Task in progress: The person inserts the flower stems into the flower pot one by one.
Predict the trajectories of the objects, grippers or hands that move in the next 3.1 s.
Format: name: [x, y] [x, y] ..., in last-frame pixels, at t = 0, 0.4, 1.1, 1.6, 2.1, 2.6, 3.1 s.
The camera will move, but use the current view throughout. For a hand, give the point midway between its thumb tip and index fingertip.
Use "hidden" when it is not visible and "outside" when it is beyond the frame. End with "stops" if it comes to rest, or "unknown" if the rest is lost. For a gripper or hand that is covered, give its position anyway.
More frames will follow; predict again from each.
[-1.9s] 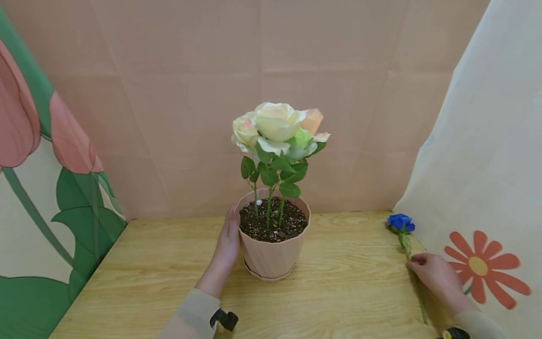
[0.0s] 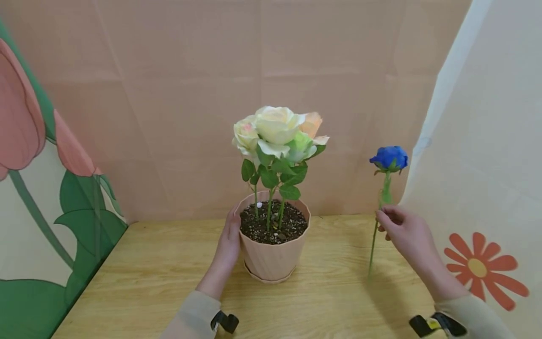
blue rose with green stem: [384, 198] [376, 170] [337, 147] [316, 155] [305, 159] [302, 170] [301, 172]
right hand: [386, 211] [372, 190] [335, 165] [317, 173] [309, 177] [301, 186] [301, 189]

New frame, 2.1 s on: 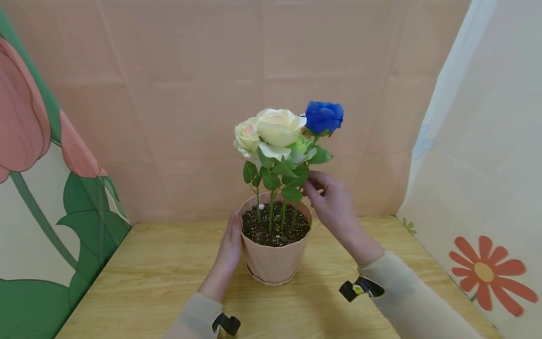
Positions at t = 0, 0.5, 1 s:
blue rose with green stem: [307, 161] [304, 172] [303, 174]
right hand: [311, 179] [303, 188] [303, 191]

